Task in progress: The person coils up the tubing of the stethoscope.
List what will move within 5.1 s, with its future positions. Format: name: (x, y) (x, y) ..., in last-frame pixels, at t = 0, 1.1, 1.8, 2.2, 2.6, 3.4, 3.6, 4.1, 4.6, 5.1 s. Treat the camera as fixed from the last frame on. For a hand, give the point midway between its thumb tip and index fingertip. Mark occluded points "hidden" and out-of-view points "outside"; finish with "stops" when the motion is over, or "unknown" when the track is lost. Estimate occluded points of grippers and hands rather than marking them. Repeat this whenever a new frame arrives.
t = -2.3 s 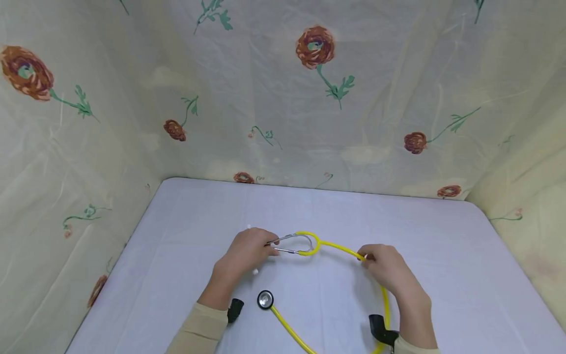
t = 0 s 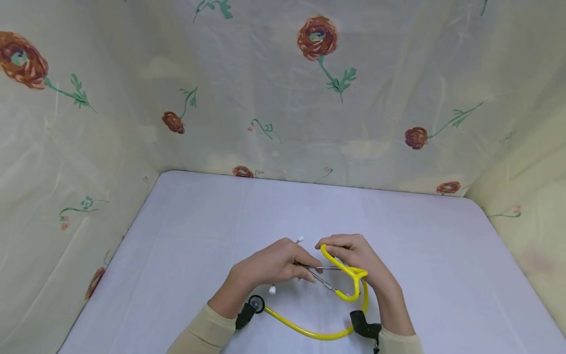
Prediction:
yellow stethoscope: (352, 275) (338, 249) (322, 234) (305, 218) (302, 217) (302, 227) (303, 230) (310, 241) (322, 253) (329, 261)
left hand: (328, 271) (320, 247) (312, 233) (296, 222) (293, 220) (295, 229) (296, 232) (302, 241) (310, 253) (318, 259)
right hand: (328, 243) (322, 245) (316, 246) (307, 249) (307, 257) (317, 259) (318, 254) (330, 243) (342, 240) (345, 236)

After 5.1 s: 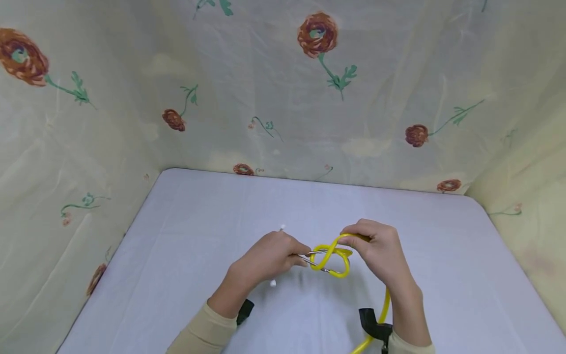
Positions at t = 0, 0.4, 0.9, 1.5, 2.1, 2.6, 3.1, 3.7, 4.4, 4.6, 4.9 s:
yellow stethoscope: (329, 259) (333, 264) (336, 264) (328, 244) (316, 229) (307, 221) (304, 220) (299, 228) (310, 250) (315, 256) (319, 260)
left hand: (318, 256) (323, 263) (326, 261) (319, 243) (308, 232) (304, 226) (302, 226) (299, 232) (305, 253) (310, 257) (314, 260)
right hand: (345, 234) (347, 232) (346, 232) (336, 230) (324, 234) (311, 238) (308, 242) (317, 255) (329, 244) (332, 244) (336, 244)

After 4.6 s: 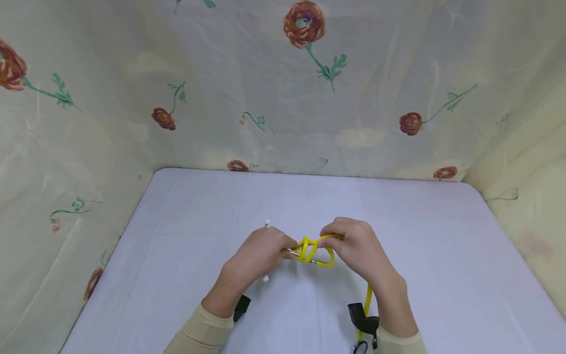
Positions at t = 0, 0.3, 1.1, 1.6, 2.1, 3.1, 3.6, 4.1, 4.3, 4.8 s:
yellow stethoscope: (310, 251) (315, 255) (319, 256) (317, 247) (309, 233) (292, 214) (288, 213) (293, 223) (295, 228) (301, 238)
left hand: (306, 252) (310, 254) (315, 252) (313, 246) (305, 235) (292, 219) (289, 218) (295, 228) (296, 231) (301, 242)
right hand: (327, 238) (331, 238) (333, 236) (332, 231) (322, 231) (307, 237) (306, 245) (316, 247) (317, 244) (321, 240)

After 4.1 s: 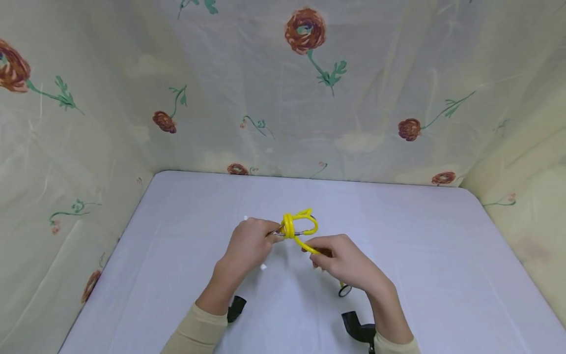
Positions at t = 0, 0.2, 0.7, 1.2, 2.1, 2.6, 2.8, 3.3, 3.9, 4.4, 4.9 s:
yellow stethoscope: (293, 226) (295, 231) (300, 241) (312, 252) (320, 260) (323, 260) (323, 255) (311, 230) (291, 209) (292, 211) (294, 213)
left hand: (294, 231) (295, 235) (300, 246) (309, 253) (318, 257) (321, 257) (320, 253) (311, 233) (292, 217) (295, 218) (297, 221)
right hand: (315, 250) (316, 248) (321, 244) (329, 240) (336, 237) (339, 233) (337, 232) (325, 231) (312, 231) (314, 237) (315, 231)

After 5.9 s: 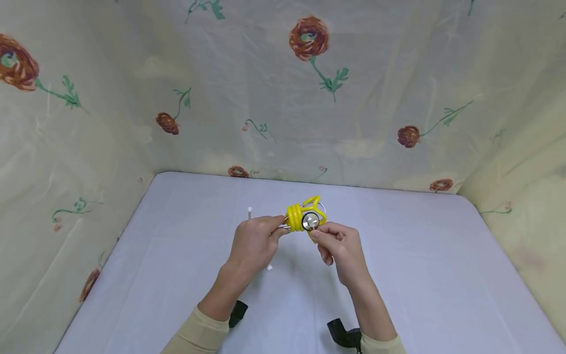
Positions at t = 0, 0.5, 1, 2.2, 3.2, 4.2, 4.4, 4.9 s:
yellow stethoscope: (297, 217) (301, 220) (305, 221) (308, 226) (312, 232) stops
left hand: (298, 223) (301, 226) (303, 226) (306, 230) (311, 234) stops
right hand: (321, 233) (326, 233) (326, 229) (337, 217) (340, 224) stops

